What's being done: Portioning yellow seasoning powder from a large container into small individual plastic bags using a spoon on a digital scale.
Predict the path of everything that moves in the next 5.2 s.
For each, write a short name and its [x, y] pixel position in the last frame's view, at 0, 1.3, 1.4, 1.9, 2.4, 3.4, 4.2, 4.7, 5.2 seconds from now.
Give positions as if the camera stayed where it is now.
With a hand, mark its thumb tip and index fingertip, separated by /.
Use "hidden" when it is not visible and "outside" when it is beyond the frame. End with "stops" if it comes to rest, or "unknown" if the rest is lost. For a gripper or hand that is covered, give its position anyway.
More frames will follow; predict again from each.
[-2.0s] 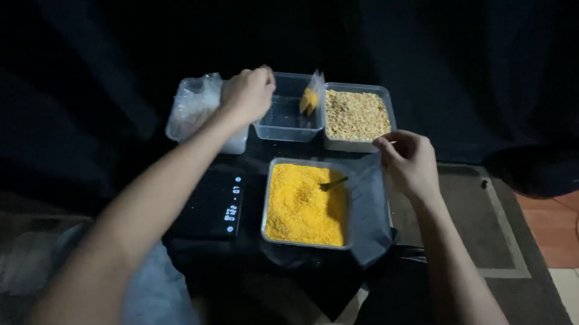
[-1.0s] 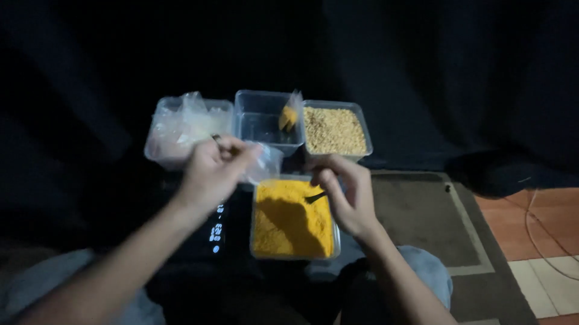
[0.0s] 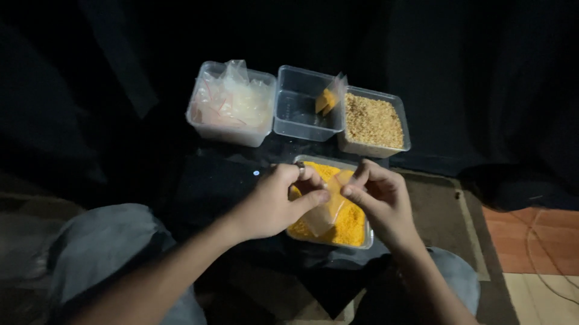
small clear zip bag: [324, 206] [324, 187] [327, 185] [333, 177] [334, 173] [302, 174] [294, 169] [295, 184] [302, 183]
dark green plastic spoon: [352, 190] [352, 190] [352, 190] [352, 190] [352, 190] [356, 184] [325, 181] [363, 184] [349, 188]
left hand: [325, 198]/[321, 196] [322, 194]/[317, 186] [324, 198]/[318, 188] [298, 178]/[307, 179] [304, 164]/[306, 168] [314, 187]/[315, 172] [304, 185]/[304, 166] [311, 198]/[307, 178] [312, 202]/[307, 177]
right hand: [340, 188]/[346, 195] [332, 192]/[336, 184] [334, 188]/[337, 186] [366, 180]/[362, 182] [363, 181]/[358, 180] [370, 176]/[382, 164] [330, 187]/[317, 180] [389, 177]/[374, 175] [365, 179]/[355, 178]

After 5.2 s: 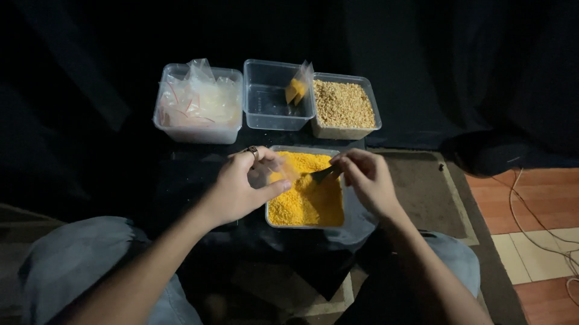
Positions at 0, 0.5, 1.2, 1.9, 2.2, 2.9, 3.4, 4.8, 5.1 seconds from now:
small clear zip bag: [276, 172] [289, 184] [275, 163] [286, 179] [290, 183] [289, 168] [291, 177] [289, 178] [298, 182]
dark green plastic spoon: [326, 172] [336, 166] [331, 178] [339, 162] [309, 174] [313, 176] [350, 164] [343, 171] [320, 173]
left hand: [286, 189]/[281, 165] [302, 200]/[295, 177] [291, 167]/[281, 156] [298, 190]/[291, 173] [306, 197]/[299, 173] [297, 181]/[286, 164] [301, 191]/[294, 171] [300, 191]/[289, 177] [316, 197]/[306, 176]
right hand: [339, 160]/[330, 162] [356, 154]/[342, 157] [346, 164]/[336, 167] [361, 148]/[348, 152] [330, 166]/[319, 165] [322, 165]/[315, 168] [368, 151]/[355, 157] [365, 157]/[350, 165] [338, 160]/[324, 162]

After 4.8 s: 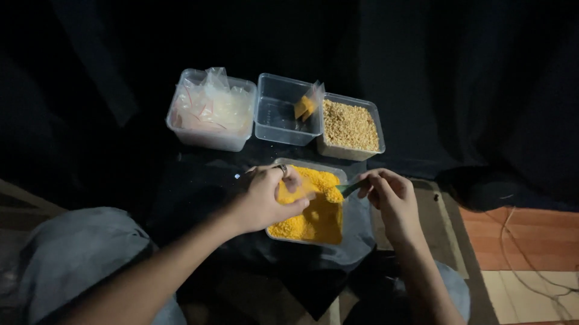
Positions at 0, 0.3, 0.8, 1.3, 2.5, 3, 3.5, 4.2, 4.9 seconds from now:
small clear zip bag: [295, 189] [304, 194] [296, 174] [297, 178] [295, 180] [295, 179] [298, 186] [289, 178] [296, 187]
dark green plastic spoon: [348, 188] [327, 187] [333, 185] [338, 184] [330, 200] [336, 188] [335, 178] [336, 188] [327, 175]
left hand: [305, 203]/[295, 188] [321, 211]/[311, 189] [309, 186]/[303, 170] [305, 170]/[300, 160] [308, 190]/[301, 169] [304, 193]/[297, 173] [311, 204]/[306, 181] [303, 192]/[297, 169] [310, 200]/[306, 180]
right hand: [372, 176]/[356, 182] [346, 176]/[332, 177] [355, 177]/[341, 179] [357, 175]/[341, 179] [351, 184]/[338, 187] [353, 176]/[340, 180] [364, 173]/[350, 170] [351, 178]/[342, 180] [355, 170]/[343, 167]

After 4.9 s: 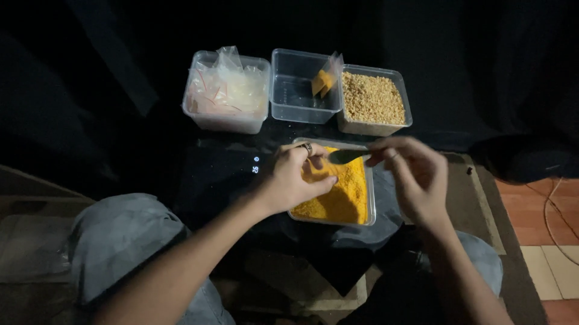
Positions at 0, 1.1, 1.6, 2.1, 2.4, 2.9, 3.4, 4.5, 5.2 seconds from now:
small clear zip bag: [318, 169] [318, 169] [313, 163] [311, 162] [317, 165] [320, 166] [313, 162] [314, 165] [310, 159]
dark green plastic spoon: [351, 154] [369, 154] [370, 157] [360, 167] [370, 159] [371, 151] [351, 170] [352, 179] [361, 175]
left hand: [333, 182]/[328, 160] [330, 181]/[323, 157] [326, 175]/[319, 152] [326, 172]/[318, 150] [326, 180]/[319, 157] [329, 178]/[320, 155] [326, 173]/[317, 151] [327, 176]/[318, 152] [325, 169]/[320, 146]
right hand: [381, 147]/[368, 145] [394, 147]/[378, 145] [396, 153]/[378, 150] [378, 155]/[365, 161] [392, 149]/[375, 150] [403, 142]/[385, 141] [364, 161]/[357, 164] [368, 175]/[364, 163] unknown

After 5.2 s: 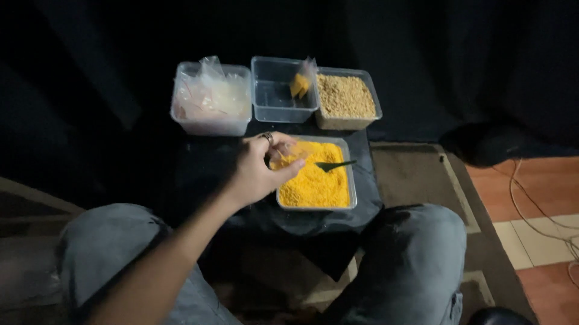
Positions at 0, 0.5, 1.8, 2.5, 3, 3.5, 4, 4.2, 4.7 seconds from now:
small clear zip bag: [288, 157] [291, 164] [288, 150] [287, 177] [300, 178] [285, 167] [280, 168] [287, 172] [300, 177]
dark green plastic spoon: [335, 165] [335, 165] [330, 156] [333, 163] [320, 167] [349, 164] [338, 167] [336, 169] [343, 159]
left hand: [301, 165]/[295, 144] [305, 173]/[299, 151] [300, 161]/[291, 141] [300, 185]/[291, 166] [309, 187]/[302, 164] [300, 171]/[290, 151] [296, 168]/[288, 157] [302, 178]/[295, 162] [310, 185]/[305, 165]

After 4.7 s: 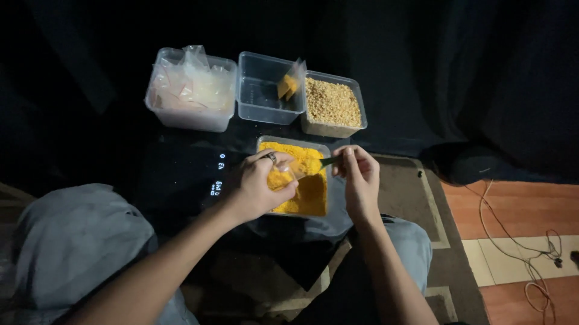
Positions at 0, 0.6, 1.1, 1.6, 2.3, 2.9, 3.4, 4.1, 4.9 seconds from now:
small clear zip bag: [283, 175] [273, 159] [272, 165] [278, 163] [276, 157] [273, 157] [281, 170] [272, 159] [284, 169]
dark green plastic spoon: [328, 161] [317, 159] [302, 168] [332, 152] [318, 172] [329, 161] [310, 158] [298, 186] [336, 156]
left hand: [293, 184]/[289, 163] [289, 165]/[285, 142] [278, 151]/[279, 137] [293, 170]/[289, 148] [289, 166]/[281, 138] [285, 165]/[273, 135] [299, 182]/[292, 143] [284, 163]/[275, 133] [300, 180]/[293, 143]
right hand: [344, 148]/[330, 154] [338, 151]/[326, 152] [316, 157]/[304, 162] [355, 148]/[339, 144] [338, 151]/[325, 163] [348, 152]/[332, 155] [343, 154]/[326, 151] [308, 174]/[299, 181] [363, 146]/[342, 148]

